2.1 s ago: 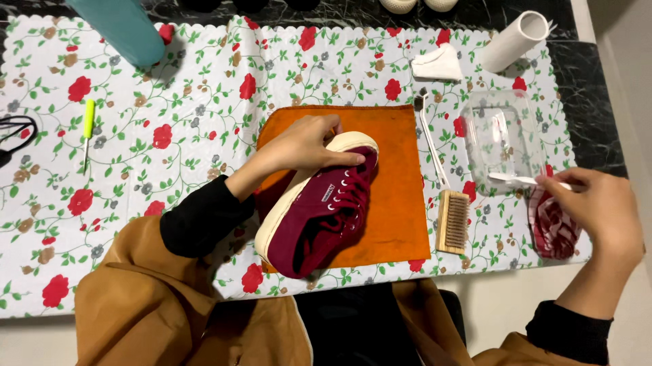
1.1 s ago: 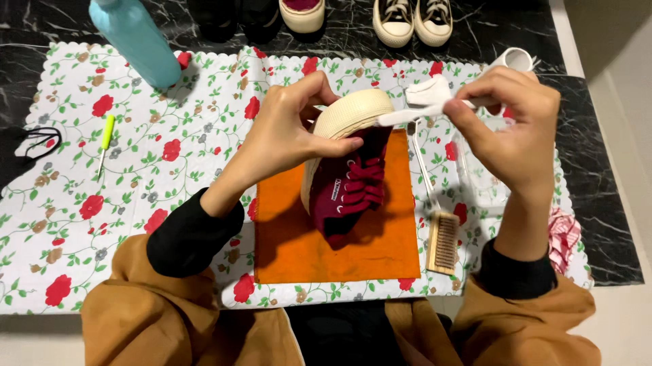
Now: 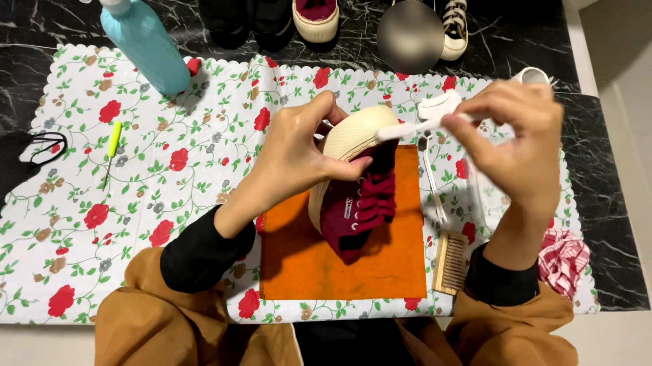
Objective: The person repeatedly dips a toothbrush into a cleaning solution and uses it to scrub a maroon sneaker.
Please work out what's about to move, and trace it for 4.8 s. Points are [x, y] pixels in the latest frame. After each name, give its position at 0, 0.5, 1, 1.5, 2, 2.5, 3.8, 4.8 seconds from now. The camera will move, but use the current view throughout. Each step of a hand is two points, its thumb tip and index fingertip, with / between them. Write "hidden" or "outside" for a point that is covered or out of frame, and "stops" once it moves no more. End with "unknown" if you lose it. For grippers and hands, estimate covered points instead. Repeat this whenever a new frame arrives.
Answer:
maroon sneaker with cream sole: [354, 185] [356, 184] [355, 183] [355, 184] [356, 188] [353, 190] [369, 202] [371, 196]
white toothbrush: [426, 126] [419, 132] [435, 116] [429, 122] [427, 132] [436, 129] [411, 130] [443, 130]
left hand: [366, 162]/[332, 130] [370, 161]/[330, 138] [369, 158]/[329, 134] [370, 161]/[330, 137] [365, 170]/[336, 133] [358, 172]/[338, 135] [375, 198]/[347, 158] [383, 179]/[347, 150]
right hand: [446, 113]/[450, 128] [432, 120]/[444, 133] [449, 108]/[450, 119] [441, 111]/[443, 121] [431, 121]/[436, 128] [442, 118]/[446, 126] [426, 120]/[440, 134] [463, 113]/[474, 125]

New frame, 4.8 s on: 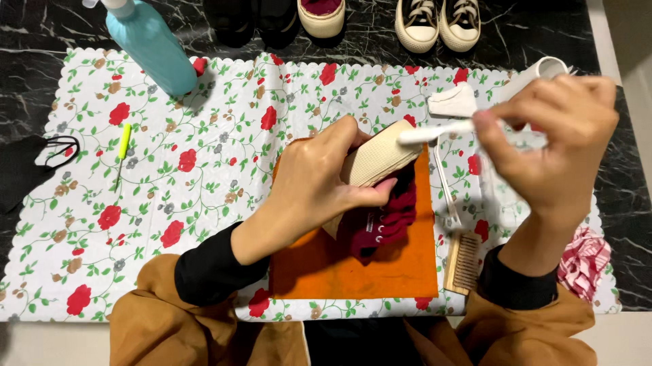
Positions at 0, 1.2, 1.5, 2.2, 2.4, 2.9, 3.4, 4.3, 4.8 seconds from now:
maroon sneaker with cream sole: [379, 198] [381, 198] [377, 197] [368, 201] [364, 203] [360, 205] stops
white toothbrush: [454, 128] [454, 140] [449, 135] [446, 116] [440, 130] [436, 138] [434, 147] [442, 140] [441, 141]
left hand: [391, 180]/[354, 152] [396, 186]/[358, 156] [388, 181]/[353, 149] [371, 195]/[349, 151] [362, 196]/[342, 155] [353, 201]/[349, 155] [355, 199]/[348, 152] [355, 195]/[345, 149] [355, 193]/[344, 149]
right hand: [476, 110]/[487, 121] [469, 119]/[480, 136] [468, 116]/[474, 128] [459, 98]/[467, 125] [454, 113]/[455, 133] [442, 129]/[440, 143] [441, 135]/[446, 153] [446, 130]/[451, 141] [445, 129]/[445, 136]

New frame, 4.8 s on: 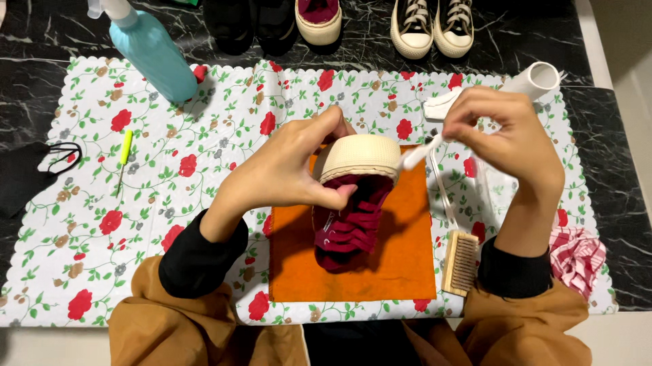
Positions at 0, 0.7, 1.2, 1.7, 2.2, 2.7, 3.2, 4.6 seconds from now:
maroon sneaker with cream sole: [356, 203] [355, 204] [353, 202] [350, 194] [349, 209] [350, 230] [351, 225] [353, 222]
white toothbrush: [436, 143] [435, 135] [464, 130] [568, 191] [534, 223] [522, 195] [475, 185] [393, 133]
left hand: [353, 194]/[342, 151] [353, 196]/[343, 151] [348, 190]/[336, 147] [351, 166]/[335, 132] [357, 143]/[344, 139] [369, 172]/[354, 169] [374, 171]/[357, 176] [341, 284]/[312, 256]
right hand: [440, 131]/[440, 138] [443, 123]/[443, 138] [478, 124]/[478, 135] [587, 195]/[590, 202] [536, 219]/[543, 228] [542, 203]/[542, 204] [484, 194]/[482, 189] [395, 153]/[381, 155]

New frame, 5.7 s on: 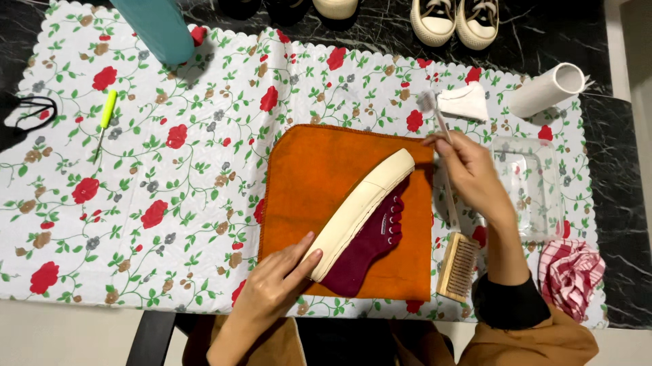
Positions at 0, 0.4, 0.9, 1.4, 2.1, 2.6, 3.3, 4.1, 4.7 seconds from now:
white toothbrush: [441, 124] [399, 199] [390, 207] [408, 182] [389, 197] [397, 176] [373, 201] [392, 182] [408, 181]
left hand: [304, 266]/[317, 252] [322, 284]/[321, 253] stops
right hand: [440, 145]/[423, 143] [406, 194]/[410, 184] [397, 203]/[401, 189] [416, 178]/[427, 172] [390, 189]/[408, 189] [403, 173]/[423, 165] [377, 201]/[400, 199] [397, 175]/[412, 173] [416, 179]/[429, 177]

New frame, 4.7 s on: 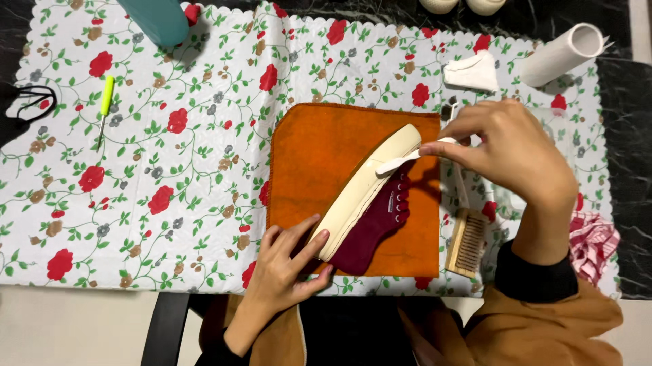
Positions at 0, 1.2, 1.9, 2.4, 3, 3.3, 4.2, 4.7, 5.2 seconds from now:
white toothbrush: [415, 155] [410, 175] [378, 213] [507, 181] [572, 208] [577, 200] [368, 231] [380, 201] [385, 191]
left hand: [332, 262]/[327, 233] [334, 268]/[330, 228] [344, 274]/[326, 229] [346, 271]/[323, 233] [349, 273]/[325, 233] [348, 273]/[324, 235] [344, 270]/[319, 228] stops
right hand: [422, 152]/[436, 150] [417, 173]/[424, 176] [386, 212]/[398, 209] [528, 193]/[520, 184] [583, 206]/[609, 221] [589, 196]/[610, 210] [380, 224]/[391, 222] [401, 200]/[411, 201] [408, 190]/[417, 194]

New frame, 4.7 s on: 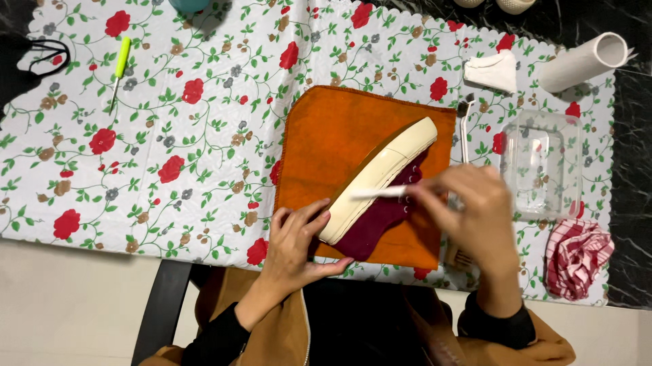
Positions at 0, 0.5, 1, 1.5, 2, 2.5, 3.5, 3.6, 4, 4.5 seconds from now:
white toothbrush: [393, 191] [400, 181] [373, 199] [391, 186] [404, 172] [393, 191] [586, 210] [582, 213] [584, 213] [388, 202]
right hand: [415, 192]/[424, 194] [423, 182]/[431, 188] [390, 199]/[400, 202] [410, 186]/[417, 188] [421, 177]/[438, 178] [414, 192]/[417, 189] [605, 213]/[621, 228] [600, 215]/[614, 228] [603, 214]/[606, 222] [403, 210]/[409, 206]

